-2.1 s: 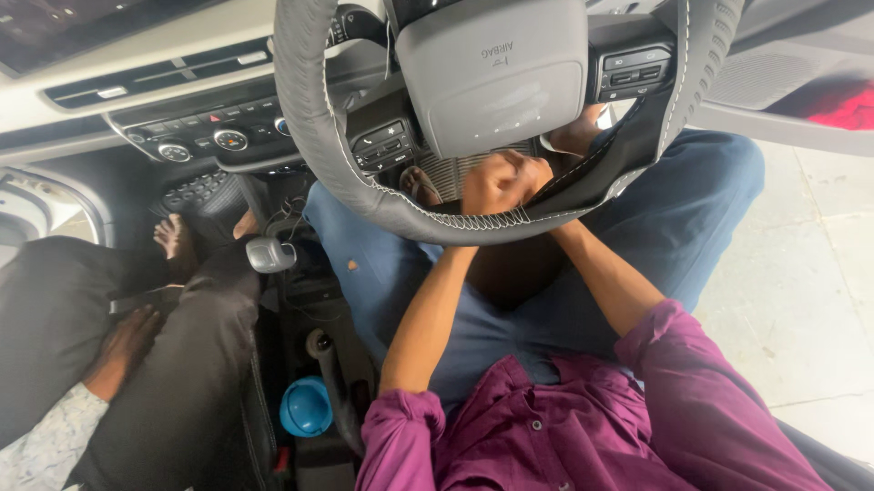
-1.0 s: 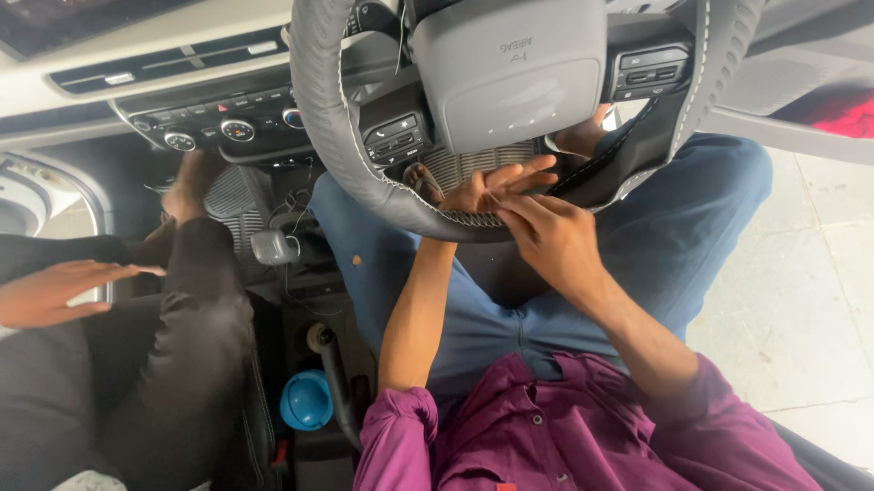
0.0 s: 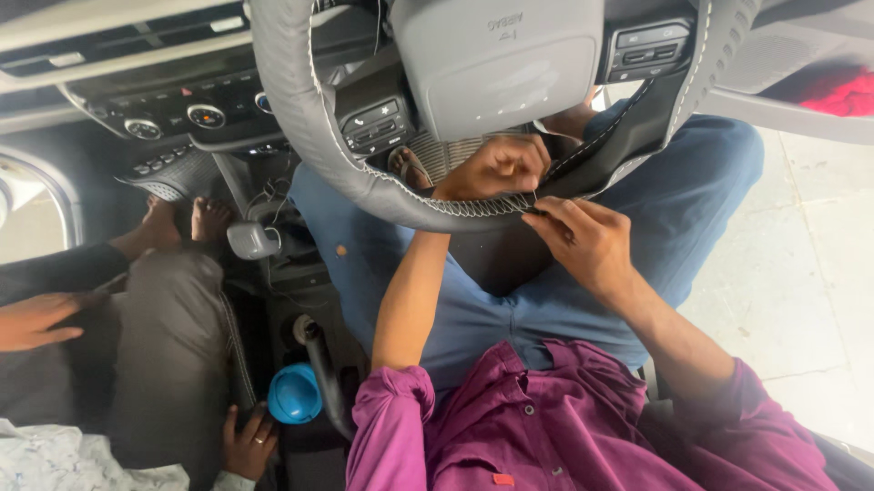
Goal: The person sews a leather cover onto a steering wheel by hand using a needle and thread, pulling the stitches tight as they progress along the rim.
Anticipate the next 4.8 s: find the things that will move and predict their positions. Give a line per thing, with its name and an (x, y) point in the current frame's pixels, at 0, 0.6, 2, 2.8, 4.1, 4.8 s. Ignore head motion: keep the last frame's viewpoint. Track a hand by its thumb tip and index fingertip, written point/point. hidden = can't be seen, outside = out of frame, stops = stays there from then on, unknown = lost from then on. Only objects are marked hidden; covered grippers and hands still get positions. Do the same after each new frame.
white sewing thread: (523, 203) (517, 197) (521, 196) (513, 195) (520, 176) (518, 179)
left hand: (535, 189)/(527, 187) (533, 171)/(529, 179) (518, 181)/(528, 187) (458, 115)/(466, 120) (490, 134)/(493, 146) (504, 153)/(515, 151)
right hand: (531, 218)/(543, 204) (537, 195)/(535, 183) (537, 191)/(532, 184) (500, 154)/(503, 146) (502, 151)/(501, 147) (512, 159)/(503, 151)

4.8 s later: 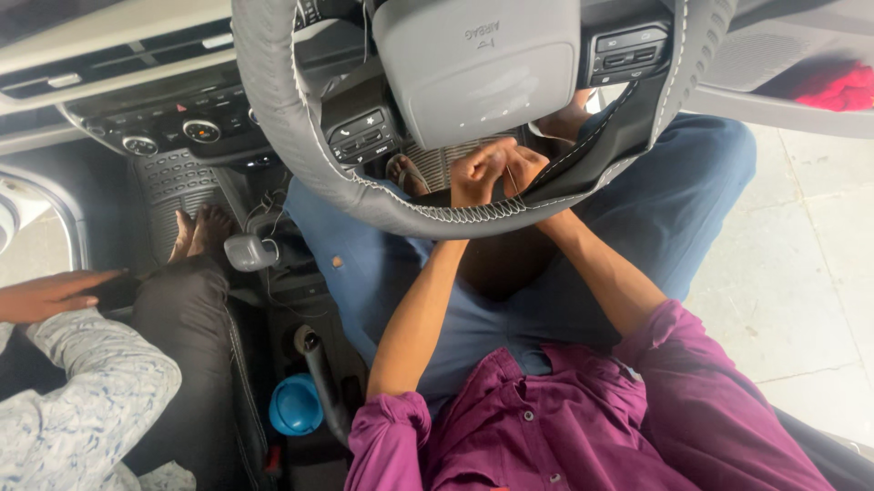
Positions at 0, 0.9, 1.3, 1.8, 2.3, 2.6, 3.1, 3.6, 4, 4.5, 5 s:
sewing needle: hidden hidden hidden (542, 208) (539, 218) (534, 204) (533, 205) (524, 197) (529, 195) (525, 196) (508, 167)
white sewing thread: (513, 184) (483, 206) (475, 206) (527, 218) (514, 212) (510, 208) (518, 209) (516, 210) (522, 208) (522, 208) (530, 215)
left hand: (498, 159)/(509, 157) (468, 158)/(501, 135) (459, 160)/(486, 121) (497, 169)/(520, 176) (372, 204)/(373, 198) (407, 172)/(396, 156) (532, 186)/(521, 188) (526, 184)/(518, 192) (516, 167)/(534, 183) (526, 187)/(534, 192) (496, 149)/(507, 160)
right hand: (507, 164)/(498, 157) (483, 186)/(489, 174) (475, 181)/(479, 171) (546, 223)/(547, 205) (552, 237)/(551, 222) (542, 219)/(544, 212) (527, 219)/(540, 205) (538, 209)/(533, 193) (544, 197)/(540, 184) (534, 205)/(528, 194) (558, 202)/(553, 197)

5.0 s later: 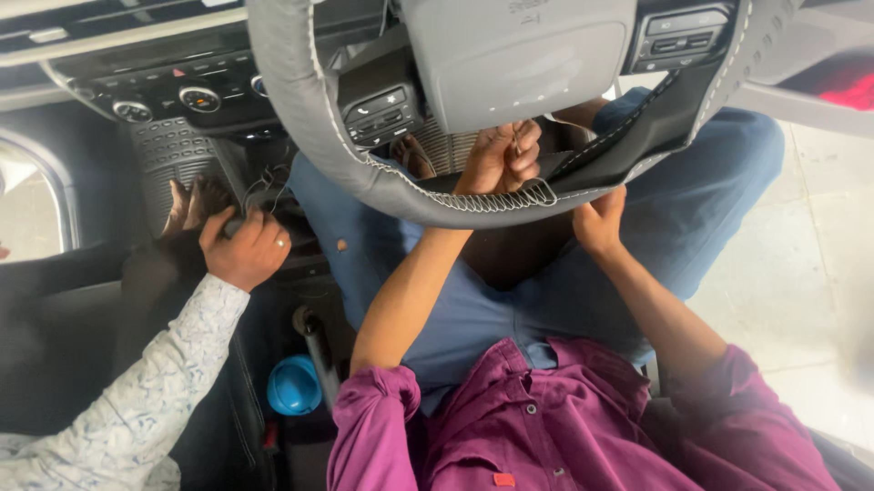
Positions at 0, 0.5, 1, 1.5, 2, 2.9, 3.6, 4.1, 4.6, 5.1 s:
sewing needle: (516, 139) hidden hidden hidden hidden hidden (551, 186) (552, 181) (549, 166) (557, 154)
white sewing thread: (537, 191) (528, 181) (533, 176) (527, 154) (531, 179) (487, 183) (530, 191) (536, 187) (534, 181) (539, 175)
left hand: (504, 118)/(515, 131) (534, 137)/(529, 150) (508, 115)/(505, 127) (499, 123)/(497, 145) (445, 99)/(446, 115) (464, 137)/(489, 104) (513, 144)/(530, 157) (556, 169)/(549, 166) (546, 156)/(529, 165) (529, 139)/(541, 151)
right hand: (567, 178)/(562, 172) (517, 108)/(522, 103) (502, 124)/(503, 111) (504, 128)/(505, 101) (522, 224)/(509, 191) (487, 159)/(488, 146) (558, 198)/(564, 193) (541, 196)/(558, 181) (552, 183)/(549, 169) (567, 168)/(562, 160)

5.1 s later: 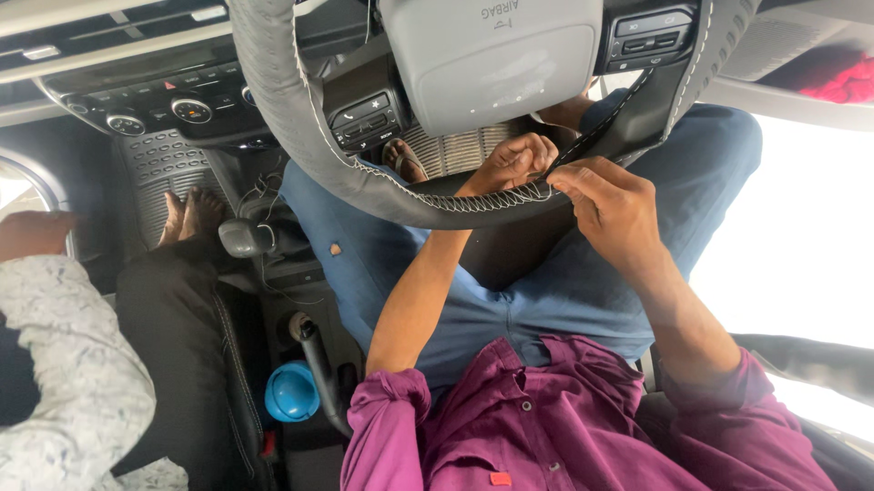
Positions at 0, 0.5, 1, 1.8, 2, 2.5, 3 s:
white sewing thread: (535, 190) (533, 189) (525, 191) (534, 187) (510, 174) (525, 175) (521, 178)
left hand: (525, 154)/(538, 166) (531, 145)/(530, 160) (457, 104)/(462, 111) (508, 130)/(503, 139) (475, 113)/(470, 108) (480, 148)/(486, 141) (490, 160)/(506, 153)
right hand: (561, 183)/(556, 175) (555, 199)/(563, 193) (509, 152)/(506, 137) (497, 141)/(498, 124) (490, 165)/(490, 147) (530, 149)/(511, 130) (587, 93)/(585, 82)

